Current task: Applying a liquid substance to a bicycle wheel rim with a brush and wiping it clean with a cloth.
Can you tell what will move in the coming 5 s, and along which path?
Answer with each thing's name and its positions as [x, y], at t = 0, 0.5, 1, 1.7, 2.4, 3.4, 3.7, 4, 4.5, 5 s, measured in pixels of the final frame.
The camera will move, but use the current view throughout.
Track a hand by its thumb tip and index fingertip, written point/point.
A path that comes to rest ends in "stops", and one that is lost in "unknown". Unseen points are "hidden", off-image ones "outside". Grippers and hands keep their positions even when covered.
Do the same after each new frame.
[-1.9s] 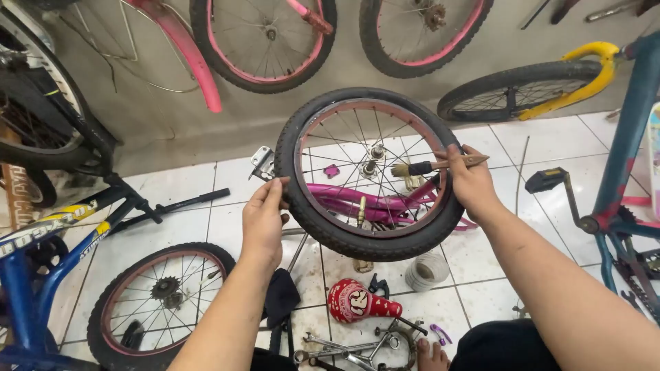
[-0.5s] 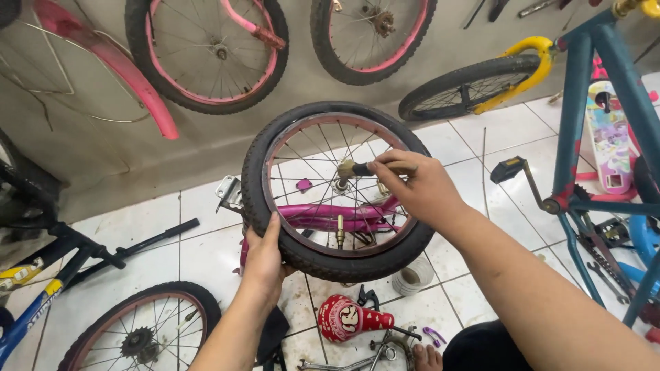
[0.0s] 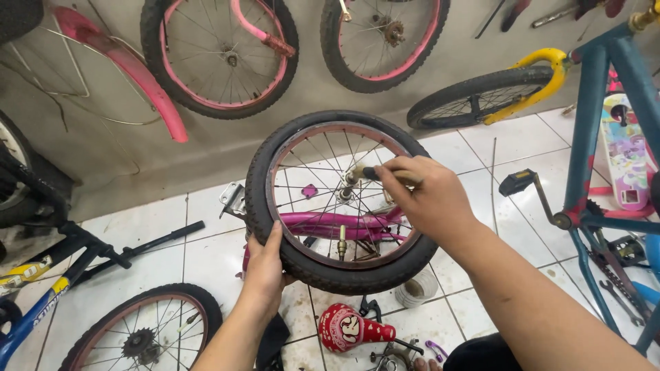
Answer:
wooden-handled paintbrush: [388, 175] [395, 152] [387, 164] [404, 158] [400, 163] [399, 175] [429, 162] [418, 168] stops
left hand: [274, 226]/[273, 223] [276, 227]/[272, 227] [279, 227]/[273, 226] [277, 228]/[272, 225] [276, 228]/[272, 223] [271, 230]/[274, 224] [272, 231]/[277, 227] [270, 230]/[277, 227] [264, 231]/[272, 231] [261, 231]/[271, 235]
right hand: [380, 175]/[383, 173] [399, 144]/[392, 152] [390, 153]/[381, 156] [412, 144]/[406, 157] [407, 151]/[401, 159] [405, 163]/[399, 173] [433, 150]/[429, 158] [427, 154]/[421, 164] [424, 159]/[420, 168] [422, 165]/[418, 169]

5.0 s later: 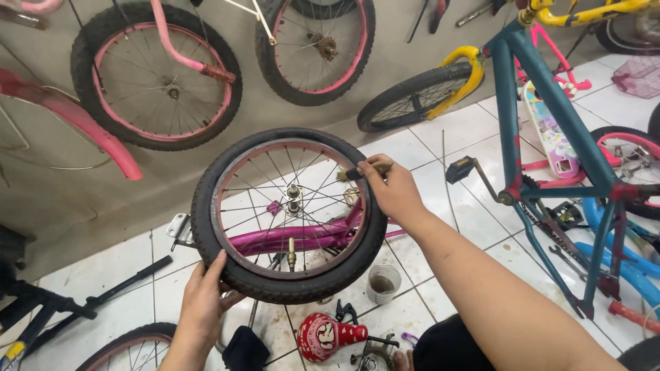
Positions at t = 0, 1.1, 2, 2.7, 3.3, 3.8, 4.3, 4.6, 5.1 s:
wooden-handled paintbrush: [365, 170] [374, 166] [352, 168] [378, 179] [375, 201] [349, 231] [344, 235] [355, 221] [382, 190]
left hand: [218, 256]/[232, 257] [220, 253]/[233, 254] [223, 258]/[209, 242] [217, 254]/[211, 237] [214, 254]/[210, 241] [225, 255]/[216, 237] [230, 247]/[203, 242] [229, 248]/[202, 244] [222, 254]/[214, 241]
right hand: [364, 168]/[363, 172] [372, 160]/[376, 170] [352, 176]/[349, 169] [377, 170]/[377, 178] [371, 191]/[370, 203] [339, 225]/[347, 232] [338, 218]/[345, 240] [346, 202]/[353, 231] [380, 186]/[381, 189]

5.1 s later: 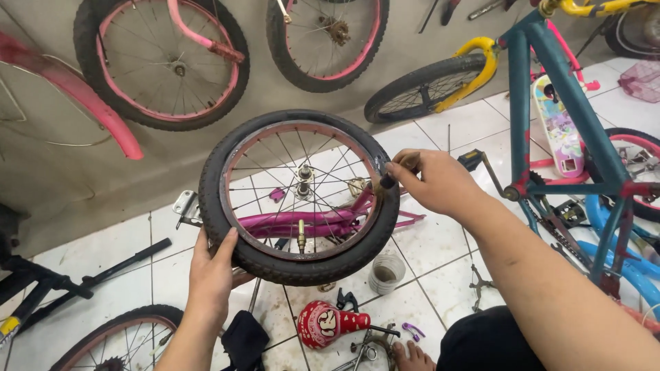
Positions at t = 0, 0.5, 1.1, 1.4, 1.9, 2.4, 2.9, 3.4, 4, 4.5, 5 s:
small bicycle wheel with black tire and faded pink rim: [300, 193] [299, 192] [301, 195] [306, 195] [313, 191] stops
wooden-handled paintbrush: [395, 174] [388, 188] [391, 180] [333, 221] [265, 186] [290, 207] [281, 170] [268, 189] [287, 153] [280, 153] [301, 140]
left hand: [232, 234]/[223, 221] [230, 234]/[226, 221] [234, 235]/[224, 220] [236, 224]/[215, 224] [231, 226]/[218, 224] [237, 223]/[221, 220] [237, 225]/[223, 223] [237, 226]/[223, 222] [257, 230]/[224, 216] [249, 231]/[217, 217] [250, 238]/[216, 219]
right hand: [394, 169]/[394, 174] [387, 168]/[386, 184] [387, 163]/[393, 178] [325, 204]/[328, 225] [266, 187]/[264, 195] [284, 186]/[292, 210] [280, 176]/[277, 166] [269, 191]/[265, 189] [283, 160]/[283, 152] [279, 161]/[277, 153] [303, 148]/[299, 140]

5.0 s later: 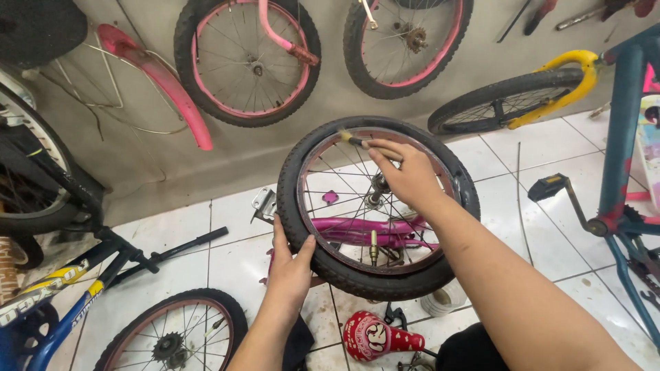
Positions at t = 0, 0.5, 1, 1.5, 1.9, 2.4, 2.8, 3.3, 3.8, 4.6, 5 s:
small bicycle wheel with black tire and faded pink rim: [378, 204] [379, 202] [370, 203] [364, 210] [360, 209] [364, 208] [361, 207] [365, 210] [374, 212] stops
wooden-handled paintbrush: [370, 146] [399, 142] [410, 150] [418, 159] [412, 155] [398, 150] [402, 153] [411, 150] [402, 146] [329, 177] [400, 141]
left hand: [311, 240]/[277, 216] [311, 237]/[278, 213] [305, 238]/[274, 211] [296, 244]/[268, 215] [293, 246]/[263, 217] [297, 242]/[267, 214] [294, 243]/[261, 220] [299, 243]/[266, 222] [309, 249]/[273, 225] [313, 245]/[277, 221] [311, 244]/[276, 221]
right hand: [372, 155]/[367, 147] [400, 149]/[397, 144] [411, 158]/[408, 151] [419, 169]/[415, 160] [413, 168]/[408, 156] [398, 165]/[395, 149] [400, 167]/[398, 152] [413, 161]/[413, 152] [402, 156]/[399, 145] [330, 187]/[324, 179] [400, 147]/[396, 141]

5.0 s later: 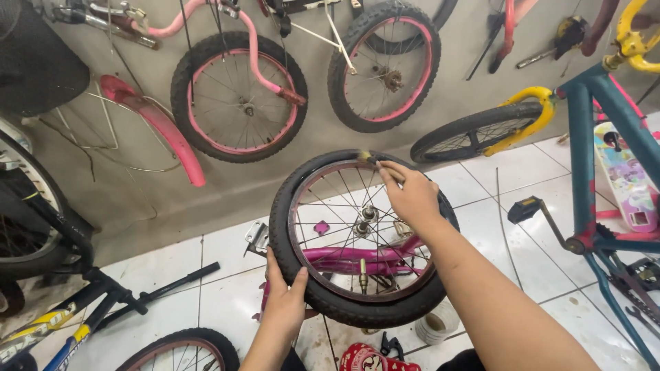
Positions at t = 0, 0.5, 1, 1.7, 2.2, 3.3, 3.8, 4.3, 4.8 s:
small bicycle wheel with black tire and faded pink rim: [364, 234] [357, 230] [352, 230] [353, 232] [347, 230] [338, 227] [334, 227] [337, 223] [346, 232]
wooden-handled paintbrush: [384, 168] [377, 165] [391, 177] [423, 187] [431, 199] [430, 208] [431, 217] [438, 213] [422, 184]
left hand: [303, 270]/[268, 249] [294, 268]/[259, 246] [293, 270]/[260, 243] [289, 264]/[257, 244] [283, 263]/[251, 246] [275, 257]/[244, 242] [270, 259]/[241, 241] [273, 257]/[241, 240] [282, 263]/[249, 245]
right hand: [384, 174]/[380, 168] [380, 173]/[375, 167] [395, 188]/[389, 178] [423, 193]/[423, 185] [431, 199]/[428, 198] [431, 211]/[427, 209] [433, 210]/[431, 216] [445, 201]/[441, 203] [429, 188]/[426, 182]

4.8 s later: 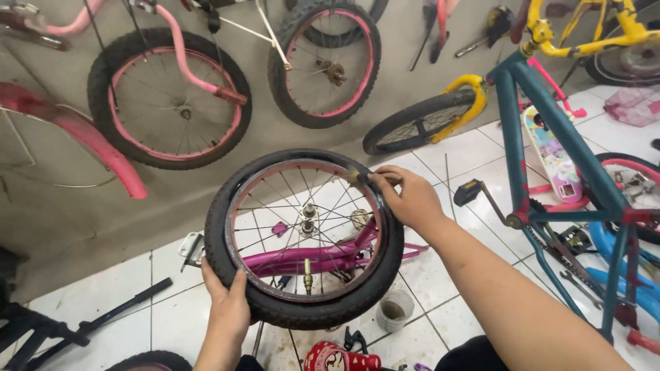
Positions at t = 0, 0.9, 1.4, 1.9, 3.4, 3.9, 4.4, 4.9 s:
small bicycle wheel with black tire and faded pink rim: [304, 234] [316, 232] [319, 231] [320, 228] [324, 230] [324, 229] [318, 232] [318, 232]
wooden-handled paintbrush: [373, 178] [328, 163] [307, 168] [277, 184] [284, 238] [289, 246] [292, 256] [316, 251]
left hand: [238, 273]/[203, 258] [253, 273]/[218, 260] [253, 271]/[219, 257] [254, 269]/[220, 256] [249, 270]/[226, 255] [246, 270]/[226, 253] [247, 266]/[227, 248] [248, 264]/[227, 247]
right hand: [379, 182]/[377, 176] [331, 169]/[330, 165] [310, 174]/[310, 169] [281, 192]/[277, 184] [292, 239]/[285, 242] [298, 247]/[290, 247] [301, 257]/[291, 255] [318, 241]/[316, 250]

